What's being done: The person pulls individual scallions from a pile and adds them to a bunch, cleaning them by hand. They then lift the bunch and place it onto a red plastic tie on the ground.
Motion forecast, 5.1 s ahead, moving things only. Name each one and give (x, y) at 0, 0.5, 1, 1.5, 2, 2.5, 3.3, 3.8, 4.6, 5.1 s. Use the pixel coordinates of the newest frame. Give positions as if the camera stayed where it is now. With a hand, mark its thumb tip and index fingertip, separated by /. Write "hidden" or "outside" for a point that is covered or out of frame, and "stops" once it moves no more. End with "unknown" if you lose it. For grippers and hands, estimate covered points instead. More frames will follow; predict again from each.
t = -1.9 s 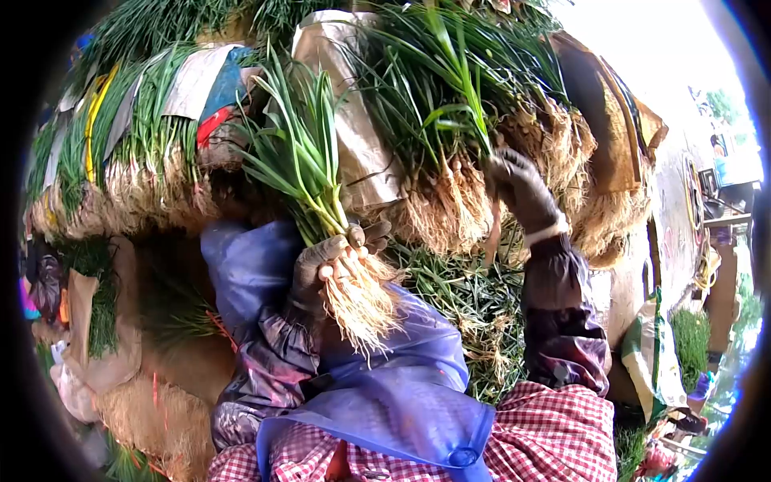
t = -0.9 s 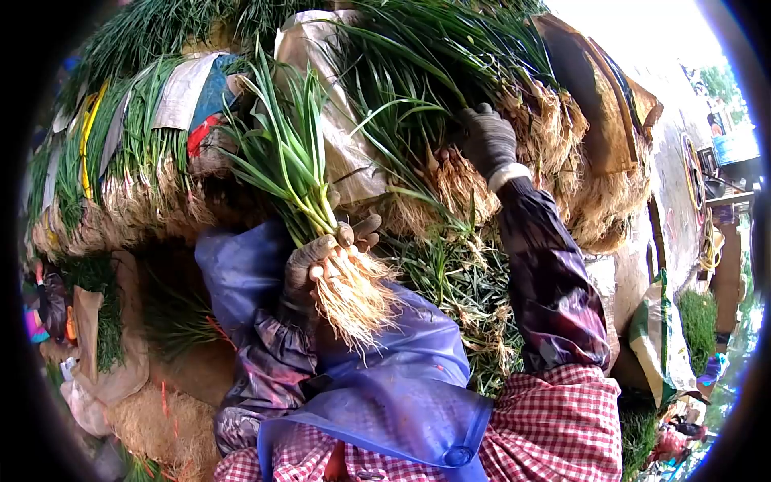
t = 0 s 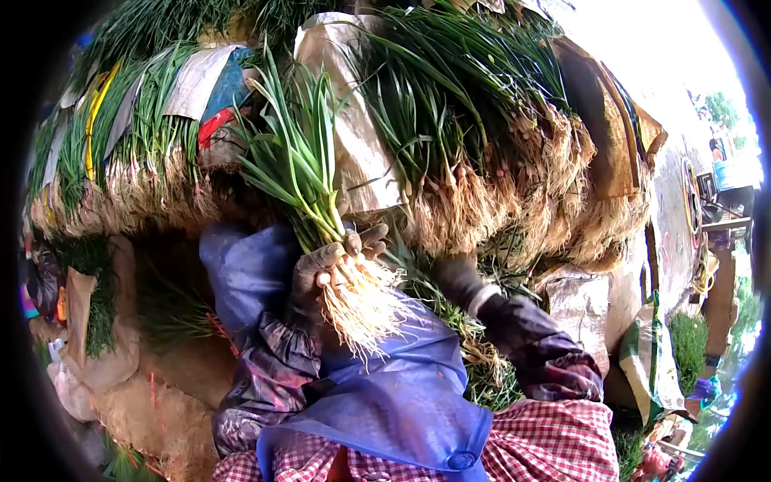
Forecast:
single scallion: hidden (427, 164) (383, 202) (379, 204) hidden hidden hidden hidden hidden hidden
left hand: (338, 247)/(347, 207) (343, 239)/(368, 241) (340, 245)/(357, 255) (340, 243)/(372, 229) (348, 248)/(359, 247) (350, 241)/(367, 238) (342, 246)/(358, 253) (345, 244)/(352, 262) (341, 243)/(376, 226) (344, 244)/(362, 235)
right hand: (438, 275)/(428, 260) (432, 200)/(440, 204) (374, 210)/(364, 193) (431, 204)/(444, 195) (439, 277)/(448, 266) (387, 256)/(389, 246) (371, 185)/(367, 191) (428, 280)/(436, 275) (439, 245)/(450, 245) (410, 194)/(411, 194)

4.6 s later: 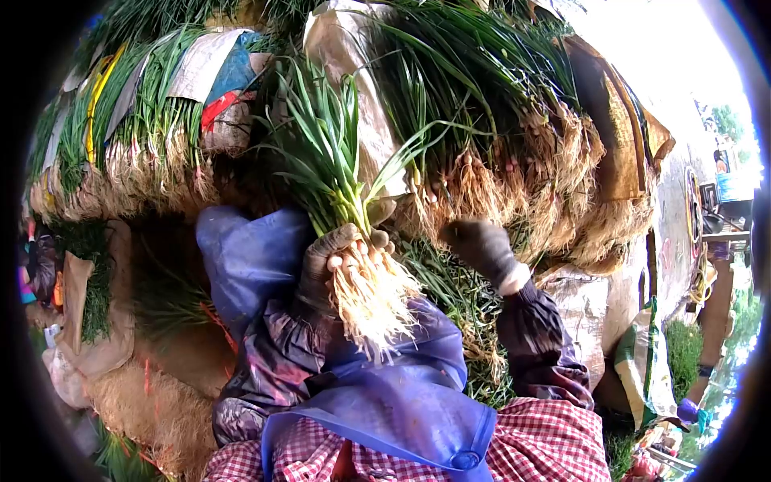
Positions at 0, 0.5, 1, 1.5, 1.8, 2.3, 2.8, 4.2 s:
single scallion: hidden (423, 149) (381, 166) hidden hidden hidden hidden hidden
left hand: (349, 229)/(384, 214) (351, 232)/(370, 223) (350, 233)/(370, 233) (342, 230)/(376, 225) (333, 235)/(364, 215) (347, 231)/(368, 238) (350, 227)/(364, 245) (337, 233)/(373, 223)
right hand: (446, 237)/(457, 238) (421, 183)/(421, 184) (408, 173)/(410, 189) (414, 175)/(425, 169) (437, 253)/(442, 250) (425, 154)/(431, 155) (371, 193)/(371, 190) (455, 268)/(456, 270)

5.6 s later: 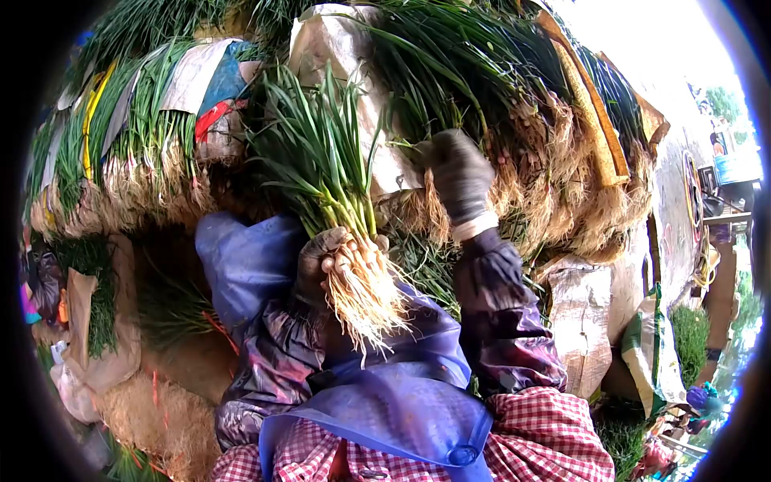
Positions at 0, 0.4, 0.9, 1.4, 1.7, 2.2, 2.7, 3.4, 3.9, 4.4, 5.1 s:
single scallion: hidden (448, 143) (384, 185) (386, 165) (389, 166) (394, 181) hidden hidden hidden hidden hidden
single scallion: hidden hidden hidden hidden hidden hidden (425, 140) (376, 173) (378, 176) (375, 178) hidden
left hand: (338, 225)/(354, 244) (338, 228)/(376, 228) (336, 231)/(369, 232) (345, 233)/(361, 247) (351, 233)/(366, 246) (339, 228)/(373, 225) (324, 223)/(365, 214) (327, 227)/(366, 227) (329, 230)/(368, 225) (324, 232)/(365, 228) (327, 230)/(367, 219)
right hand: (422, 152)/(434, 148) (447, 182)/(447, 185) (396, 221)/(391, 194) (385, 186)/(394, 185) (384, 174)/(399, 170) (431, 240)/(424, 247) (418, 184)/(432, 180) (383, 199)/(383, 179) (441, 283)/(449, 275) (455, 194)/(445, 186) (435, 208)/(457, 214)

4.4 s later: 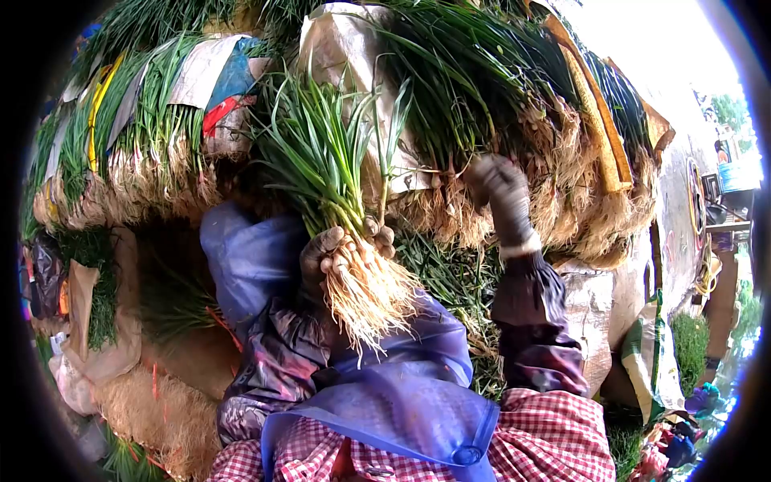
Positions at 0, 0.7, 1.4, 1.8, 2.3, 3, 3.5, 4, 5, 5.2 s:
bunch of scallions: (341, 217) (344, 216) (350, 215) (351, 214) (356, 217) (351, 217) (357, 220) stops
single scallion: hidden hidden (455, 147) (386, 180) (385, 186) hidden hidden hidden hidden hidden
single scallion: hidden hidden hidden (423, 176) (399, 184) (395, 184) (394, 190) (387, 186) hidden hidden
single scallion: hidden hidden hidden hidden hidden hidden hidden hidden (455, 148) (404, 187)
left hand: (334, 230)/(374, 227) (337, 228)/(376, 219) (345, 226)/(387, 215) (348, 222)/(385, 222) (341, 228)/(384, 220) (347, 229)/(382, 233) (344, 232)/(389, 230) (341, 228)/(383, 221) (339, 227)/(387, 215) (336, 226)/(390, 224)
right hand: (463, 196)/(454, 188) (442, 210)/(464, 216) (458, 178)/(470, 177) (406, 253)/(409, 241) (423, 190)/(423, 171) (399, 212)/(392, 217) (424, 223)/(418, 223) (427, 230)/(427, 229) (436, 184)/(447, 189) (401, 248)/(411, 247)

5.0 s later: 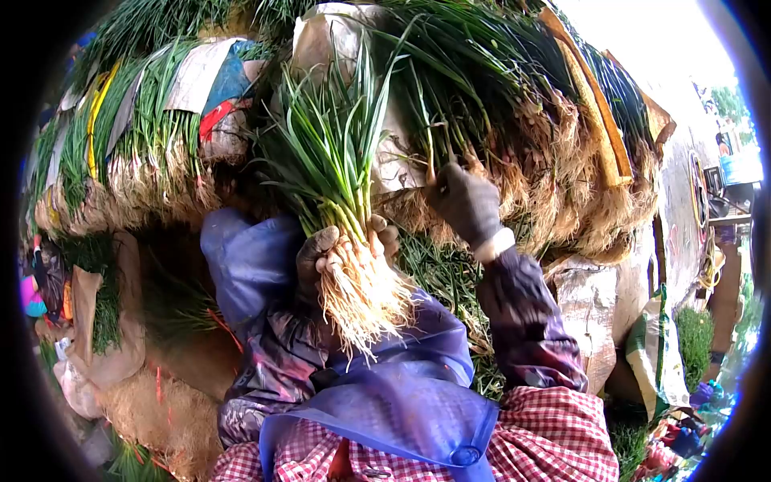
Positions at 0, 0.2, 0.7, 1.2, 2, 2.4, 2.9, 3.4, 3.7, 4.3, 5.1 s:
single scallion: (449, 145) (397, 186) (384, 184) (381, 184) hidden hidden hidden hidden hidden hidden hidden
single scallion: hidden hidden hidden hidden hidden hidden (422, 148) (384, 194) (388, 195) hidden hidden
left hand: (331, 229)/(380, 215) (328, 228)/(384, 224) (319, 228)/(374, 222) (320, 229)/(376, 217) (326, 224)/(377, 216) (324, 226)/(380, 216) (319, 229)/(380, 220) (324, 230)/(382, 220) (326, 226)/(383, 217) (340, 225)/(382, 209) (323, 233)/(372, 201)
right hand: (432, 181)/(443, 187) (396, 248)/(406, 247) (424, 181)/(422, 177) (427, 191)/(432, 187) (397, 200)/(396, 187) (464, 274)/(472, 264) (438, 215)/(448, 205) (399, 221)/(390, 213) (420, 180)/(428, 166) (436, 231)/(450, 226) (430, 172)/(444, 171)

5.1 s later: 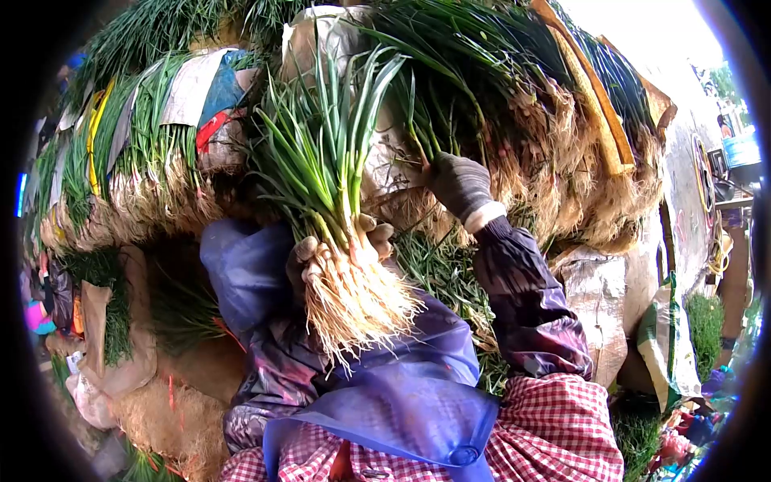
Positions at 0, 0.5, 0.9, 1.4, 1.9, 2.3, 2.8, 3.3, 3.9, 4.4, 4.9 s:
single scallion: hidden hidden hidden hidden hidden hidden hidden (433, 158) (394, 197) (386, 199) hidden
left hand: (313, 241)/(363, 205) (315, 244)/(363, 206) (317, 247)/(364, 207) (312, 252)/(355, 207) (295, 252)/(334, 198) (304, 253)/(343, 198) (294, 255)/(331, 196) (317, 255)/(350, 198) (323, 261)/(354, 201) (323, 265)/(351, 202) (322, 263)/(348, 198)
right hand: (423, 171)/(439, 170) (414, 200)/(414, 202) (468, 189)/(463, 197) (412, 174)/(405, 180) (451, 195)/(462, 185) (454, 173)/(471, 171) (457, 236)/(472, 236) (442, 214)/(449, 215) (387, 226)/(381, 209) (426, 202)/(432, 190) (397, 265)/(398, 257)

